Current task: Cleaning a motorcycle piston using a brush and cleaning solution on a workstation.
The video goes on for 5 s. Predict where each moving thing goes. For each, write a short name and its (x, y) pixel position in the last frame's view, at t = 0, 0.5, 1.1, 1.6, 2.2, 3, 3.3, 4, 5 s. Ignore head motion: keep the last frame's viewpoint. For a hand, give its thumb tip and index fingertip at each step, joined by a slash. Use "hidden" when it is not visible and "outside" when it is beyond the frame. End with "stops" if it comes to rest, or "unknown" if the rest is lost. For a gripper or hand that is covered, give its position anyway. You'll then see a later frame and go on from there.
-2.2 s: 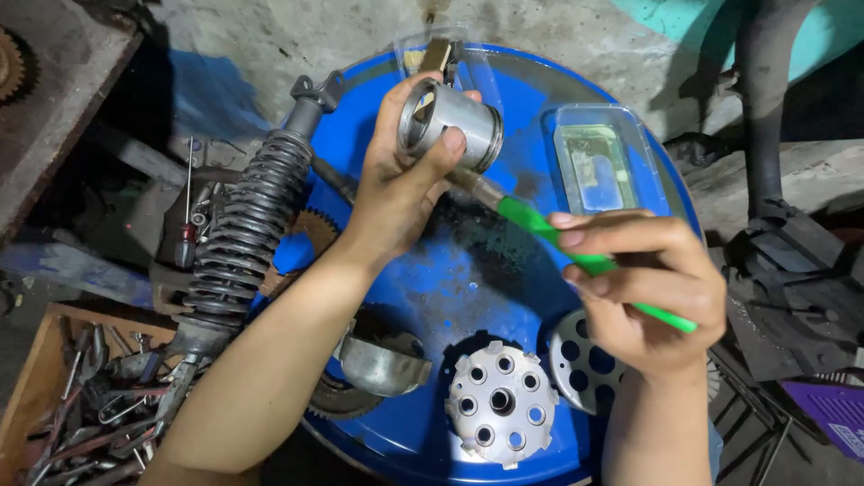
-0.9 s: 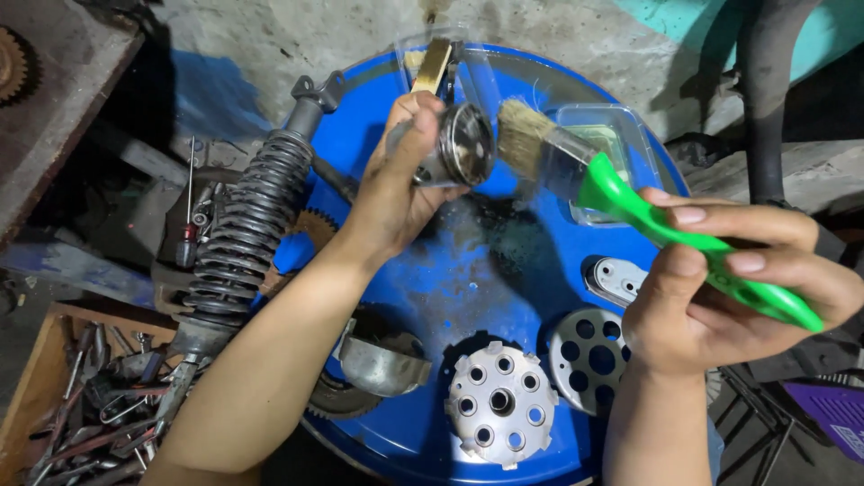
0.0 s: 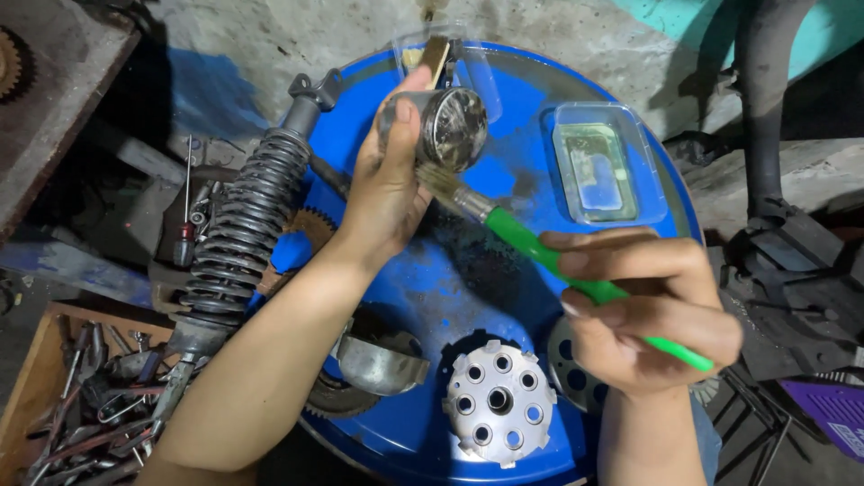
silver motorcycle piston: (437, 128) (442, 130) (448, 136) (450, 144) stops
green-handled paintbrush: (553, 259) (559, 248) (553, 241) (591, 223) (610, 214) (593, 220) (540, 253) (551, 230) (534, 248)
left hand: (407, 110)/(425, 71) (397, 104)/(437, 79) (409, 105)/(441, 108) (414, 105)/(464, 114) (428, 108)/(464, 115) (419, 107)/(442, 107) (415, 108)/(428, 105) (422, 110)/(477, 130) (424, 107)/(469, 133)
right hand: (576, 304)/(618, 316) (568, 291)/(572, 300) (566, 277)/(584, 292) (609, 239)/(633, 275) (619, 229)/(650, 251) (604, 238)/(633, 262) (541, 289)/(559, 296) (548, 270)/(558, 279) (534, 294)/(539, 299)

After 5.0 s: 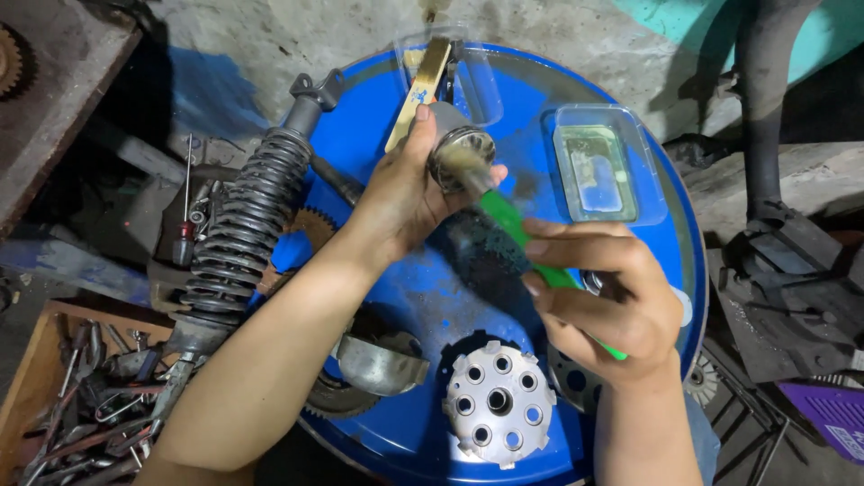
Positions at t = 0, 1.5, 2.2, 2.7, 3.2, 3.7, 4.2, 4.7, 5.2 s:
silver motorcycle piston: (456, 146) (457, 143) (445, 131) (439, 126) (441, 123) (458, 141) (462, 147) (458, 132) (461, 140)
green-handled paintbrush: (535, 247) (581, 220) (581, 220) (579, 222) (536, 260) (605, 213) (611, 232) (591, 244) (610, 216)
left hand: (425, 106)/(470, 132) (433, 116)/(468, 114) (444, 125)/(446, 99) (441, 134)/(438, 81) (441, 138)/(437, 72) (466, 152)/(468, 94) (408, 106)/(484, 100) (424, 122)/(455, 83) (444, 124)/(456, 95)
right hand: (535, 293)/(540, 297) (588, 245)/(591, 275) (589, 252)/(609, 267) (587, 253)/(599, 277) (538, 304)/(545, 313) (612, 233)/(625, 264) (624, 244)/(652, 281) (603, 268)/(620, 295) (622, 233)/(646, 268)

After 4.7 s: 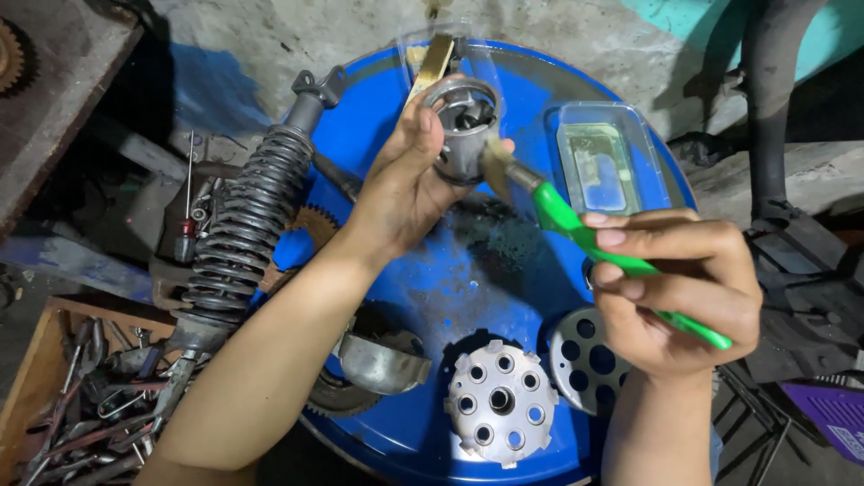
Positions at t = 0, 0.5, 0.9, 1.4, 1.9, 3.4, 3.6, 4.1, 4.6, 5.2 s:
green-handled paintbrush: (597, 244) (617, 216) (578, 235) (571, 236) (580, 224) (588, 219) (628, 202) (572, 237) (545, 243) (604, 219)
left hand: (429, 120)/(460, 81) (449, 122)/(461, 93) (451, 125)/(461, 100) (452, 125)/(463, 102) (450, 122)/(446, 102) (453, 122)/(461, 90) (451, 122)/(462, 97) (452, 118)/(465, 107) (439, 114)/(457, 70) (428, 111)/(441, 108)
right hand: (609, 269)/(626, 296) (629, 233)/(652, 269) (596, 260)/(612, 300) (587, 251)/(600, 285) (594, 244)/(610, 272) (610, 226)/(641, 253) (639, 203)/(675, 227) (586, 265)/(613, 292) (558, 267)/(583, 294) (617, 240)/(651, 267)

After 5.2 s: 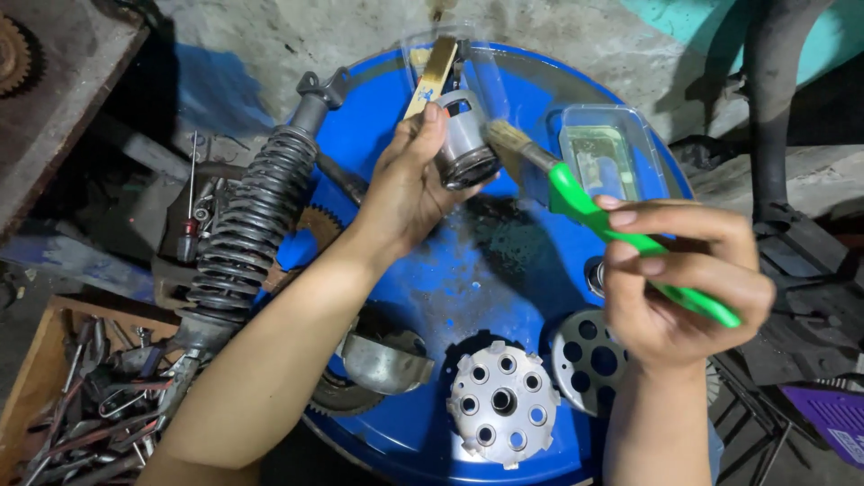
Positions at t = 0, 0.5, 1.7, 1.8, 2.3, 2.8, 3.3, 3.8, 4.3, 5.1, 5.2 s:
silver motorcycle piston: (462, 139) (458, 131) (447, 130) (452, 134) (467, 126) (463, 133) (470, 142) (452, 125) (452, 122) (466, 131) (469, 135)
green-handled paintbrush: (607, 221) (595, 230) (608, 226) (609, 220) (607, 216) (598, 217) (598, 216) (591, 219) (588, 218) (605, 222) (608, 223)
left hand: (432, 113)/(444, 110) (437, 109)/(458, 102) (438, 110)/(455, 101) (444, 116)/(463, 101) (449, 128)/(450, 111) (475, 148)/(445, 115) (492, 164)/(473, 101) (461, 135)/(460, 96) (442, 117)/(460, 100) (493, 164)/(469, 95) (495, 168)/(475, 99)
right hand: (621, 242)/(655, 268) (616, 261)/(641, 293) (632, 256)/(661, 279) (632, 258)/(672, 274) (626, 254)/(641, 276) (613, 256)/(635, 279) (614, 252)/(627, 280) (604, 253)/(613, 276) (584, 243)/(597, 254) (609, 246)/(628, 272) (613, 248)/(636, 281)

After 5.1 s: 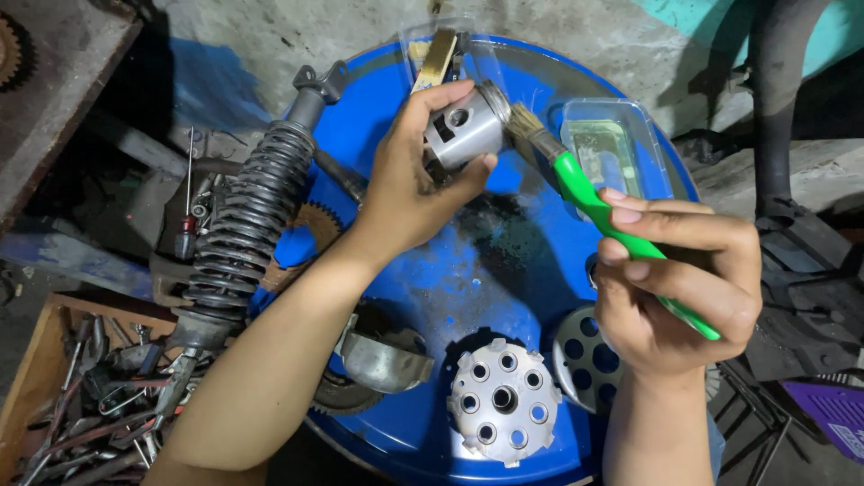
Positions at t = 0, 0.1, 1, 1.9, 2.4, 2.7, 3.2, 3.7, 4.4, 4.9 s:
silver motorcycle piston: (466, 126) (469, 130) (449, 113) (465, 122) (455, 129) (464, 129) (467, 145) (467, 142) (464, 142) (456, 130)
green-handled paintbrush: (609, 219) (612, 220) (604, 218) (642, 203) (619, 204) (631, 201) (645, 190) (624, 205) (586, 220) (593, 215)
left hand: (494, 159)/(469, 89) (496, 163)/(475, 92) (454, 118)/(448, 91) (440, 106)/(468, 110) (437, 96)/(466, 110) (430, 90)/(489, 123) (457, 119)/(487, 133) (457, 109)/(478, 125) (497, 160)/(480, 117) (466, 129)/(463, 94)
right hand: (613, 244)/(632, 270) (616, 246)/(640, 280) (621, 257)/(643, 280) (650, 255)/(688, 273) (637, 236)/(675, 245) (644, 232)/(681, 247) (654, 216)/(699, 241) (637, 226)/(679, 254) (590, 259)/(609, 274) (596, 246)/(621, 257)

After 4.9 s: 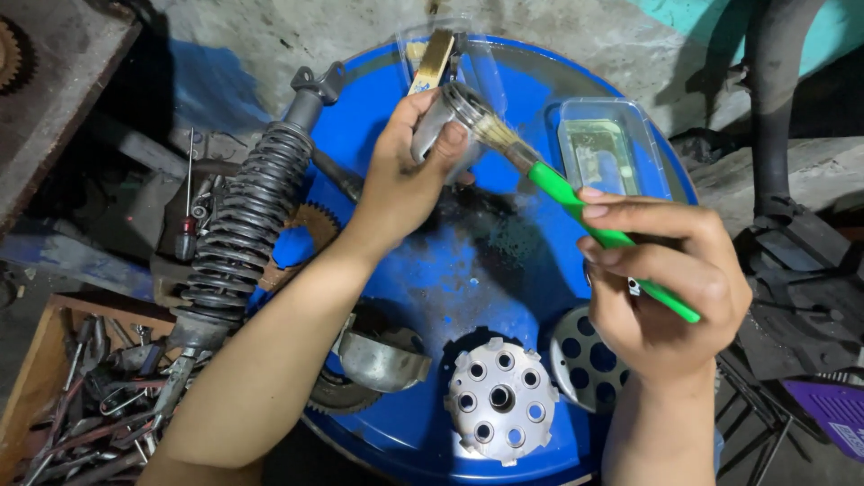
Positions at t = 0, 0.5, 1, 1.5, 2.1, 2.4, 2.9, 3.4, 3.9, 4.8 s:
silver motorcycle piston: (450, 130) (459, 134) (448, 128) (455, 133) (451, 123) (462, 131) (465, 145) (469, 137) stops
green-handled paintbrush: (585, 213) (588, 215) (579, 221) (580, 213) (599, 201) (606, 190) (583, 213) (594, 206) (587, 212) (620, 208)
left hand: (459, 128)/(458, 94) (450, 117)/(462, 106) (473, 145)/(463, 71) (426, 108)/(442, 84) (459, 125)/(469, 112) (452, 116)/(476, 104) (478, 138)/(489, 133) (460, 125)/(467, 115) (483, 154)/(456, 106) (447, 105)/(467, 125)
right hand: (587, 244)/(612, 254) (587, 246)/(607, 258) (586, 262)/(601, 279) (578, 242)/(594, 256) (604, 228)/(615, 250) (612, 207)/(633, 228) (592, 252)/(605, 275) (591, 228)/(606, 240) (599, 250)/(623, 268) (626, 245)/(651, 257)

